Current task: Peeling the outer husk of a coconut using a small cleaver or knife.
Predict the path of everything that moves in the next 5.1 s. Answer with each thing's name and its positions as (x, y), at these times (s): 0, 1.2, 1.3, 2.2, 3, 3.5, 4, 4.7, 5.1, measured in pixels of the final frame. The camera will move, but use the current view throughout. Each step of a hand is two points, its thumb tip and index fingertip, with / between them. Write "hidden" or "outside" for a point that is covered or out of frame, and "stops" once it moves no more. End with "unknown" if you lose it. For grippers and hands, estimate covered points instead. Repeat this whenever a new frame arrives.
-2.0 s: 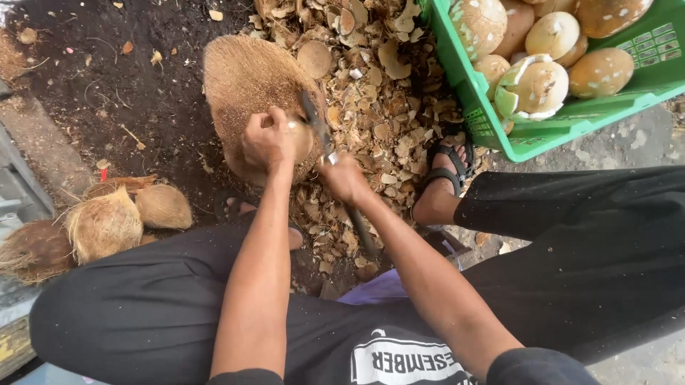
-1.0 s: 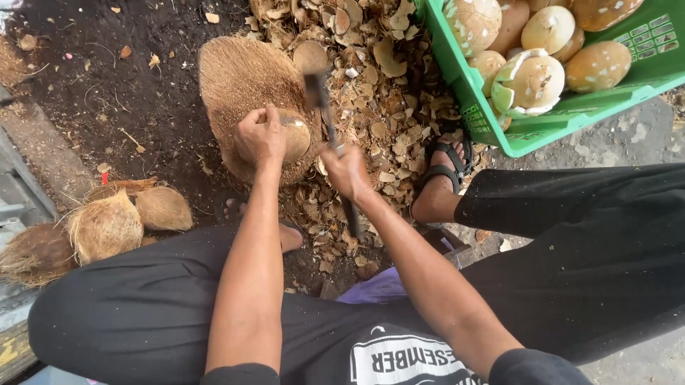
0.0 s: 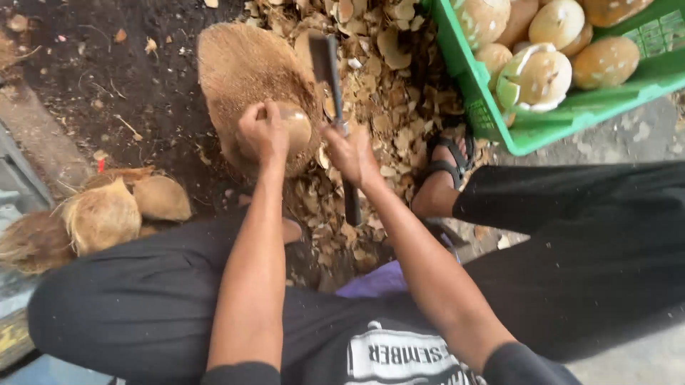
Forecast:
small tan coconut: (287, 128) (292, 143) (287, 139) (287, 132) (287, 134) (292, 140) (289, 149) (291, 138) (291, 139)
long-handled cleaver: (340, 128) (348, 142) (350, 137) (343, 140) (347, 142) (344, 152) (353, 151) (349, 144) (358, 135)
left hand: (273, 111)/(278, 115) (274, 115)/(274, 123) (271, 110)/(272, 120) (269, 109)/(271, 114) (272, 110)/(274, 115) (303, 104)/(276, 113) (292, 130)/(278, 131) (279, 116)/(275, 128) (280, 115)/(273, 126)
right hand: (319, 143)/(327, 161) (327, 141)/(338, 164) (328, 137)/(339, 161) (323, 150)/(330, 169) (324, 146)/(326, 167) (328, 157)/(334, 163) (334, 152)/(339, 158) (328, 146)/(332, 164) (332, 134)/(335, 156)

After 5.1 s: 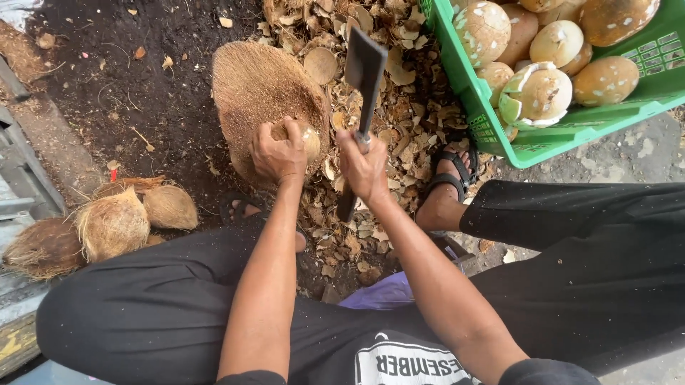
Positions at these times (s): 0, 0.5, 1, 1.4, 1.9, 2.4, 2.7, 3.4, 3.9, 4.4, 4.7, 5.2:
long-handled cleaver: (362, 138) (354, 143) (334, 128) (328, 131) (325, 143) (319, 116) (320, 125) (340, 162) (355, 142) (364, 141) (366, 134) (358, 149)
left hand: (286, 117)/(279, 128) (285, 116)/(276, 130) (305, 115)/(282, 124) (297, 112)/(280, 122) (295, 112)/(280, 119) (293, 120)/(278, 125) (291, 118)/(274, 121) (299, 110)/(287, 121) (280, 107)/(285, 126) (286, 109)/(287, 120) stops
right hand: (337, 136)/(339, 157) (332, 144)/(342, 161) (324, 139)/(330, 134) (319, 140)/(325, 128) (319, 159)/(325, 139) (328, 122)/(314, 93) (321, 137)/(319, 118) (329, 169)/(337, 157) (338, 142)/(345, 151) (342, 135)/(345, 154) (342, 134)/(344, 152) (335, 142)/(339, 160)

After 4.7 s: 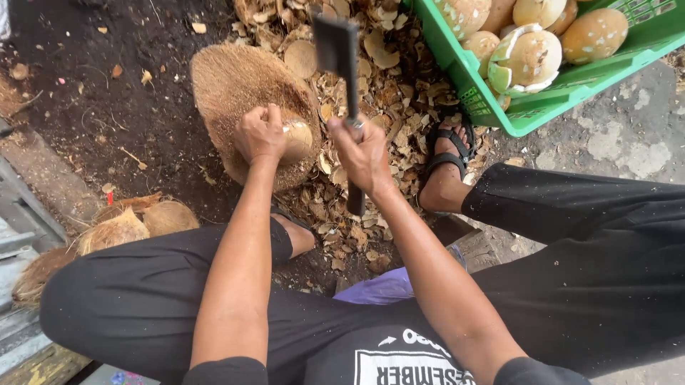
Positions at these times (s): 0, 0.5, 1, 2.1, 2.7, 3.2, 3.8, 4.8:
long-handled cleaver: (354, 127) (348, 143) (337, 166) (346, 138) (335, 162) (334, 174) (342, 145) (336, 161)
left hand: (271, 113)/(277, 124) (272, 113)/(277, 127) (274, 115)/(276, 125) (271, 106)/(276, 115) (270, 110)/(275, 115) (269, 112)/(272, 120) (264, 115)/(264, 131) (275, 117)/(268, 127)
right hand: (330, 131)/(334, 149) (325, 140)/(331, 157) (317, 173)/(328, 185) (326, 136)/(335, 159) (323, 160)/(327, 169) (318, 177)/(327, 185) (324, 146)/(333, 165) (321, 157)/(323, 175)

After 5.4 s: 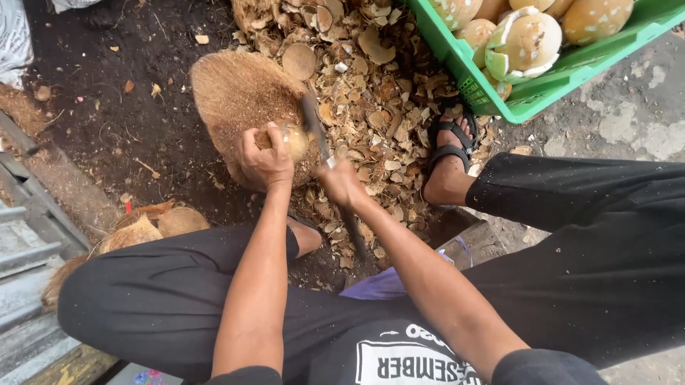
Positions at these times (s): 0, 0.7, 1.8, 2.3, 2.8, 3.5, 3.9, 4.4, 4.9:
small tan coconut: (285, 144) (285, 143) (288, 136) (289, 129) (288, 138) (286, 132) (276, 139) (289, 140) (290, 138)
long-handled cleaver: (330, 164) (357, 146) (350, 135) (345, 146) (352, 141) (330, 169) (328, 174) (386, 132) (337, 153)
left hand: (269, 127)/(263, 135) (278, 115)/(263, 123) (272, 113)/(274, 119) (273, 111)/(273, 119) (269, 115)/(270, 120) (262, 113)/(264, 121) (282, 120)/(249, 114) (290, 123)/(266, 111) (270, 118)/(269, 121)
right hand: (318, 166)/(321, 179) (343, 146)/(344, 158) (328, 132)/(330, 156) (325, 150)/(329, 174) (331, 137)/(334, 159) (314, 178)/(318, 188) (315, 180)/(320, 191) (369, 129)/(366, 142) (321, 154)/(330, 171)

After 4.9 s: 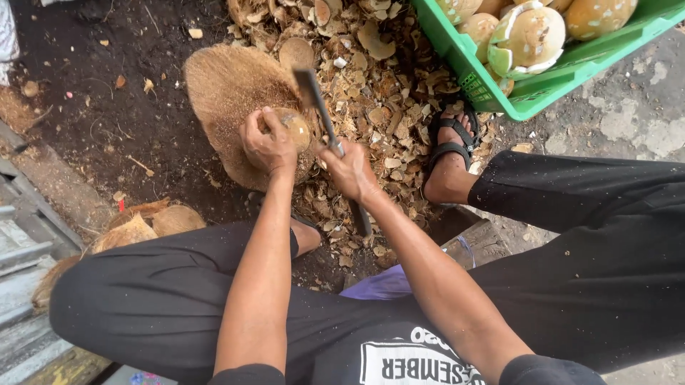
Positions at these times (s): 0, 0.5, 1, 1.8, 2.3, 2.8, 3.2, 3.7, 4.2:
long-handled cleaver: (336, 148) (339, 139) (342, 136) (332, 149) (341, 137) (350, 131) (336, 140) (341, 151) (352, 143)
right hand: (319, 148)/(329, 166) (318, 134)/(329, 155) (317, 142)/(323, 160) (312, 147)/(324, 166) (323, 140)/(330, 159) (329, 129)/(334, 151) (318, 150)/(327, 167) (327, 153)/(331, 164) (335, 141)/(341, 140)

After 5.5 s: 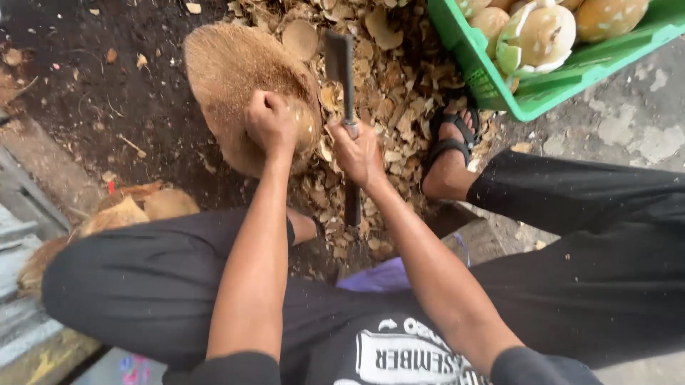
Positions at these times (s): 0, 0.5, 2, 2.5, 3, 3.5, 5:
small tan coconut: (291, 121) (293, 137) (289, 146) (293, 136) (295, 138) (295, 139) (291, 146)
long-handled cleaver: (350, 128) (351, 150) (350, 154) (343, 157) (333, 160) (347, 159) (346, 147)
left hand: (271, 108)/(277, 114) (272, 111)/(279, 116) (306, 113)/(272, 116) (281, 110)/(280, 115) (274, 115)/(279, 118) stops
right hand: (327, 137)/(333, 159) (329, 144)/(330, 163) (331, 154)/(337, 167) (328, 158)/(332, 171) (319, 160)/(326, 176) (329, 157)/(338, 171) (325, 144)/(331, 160)

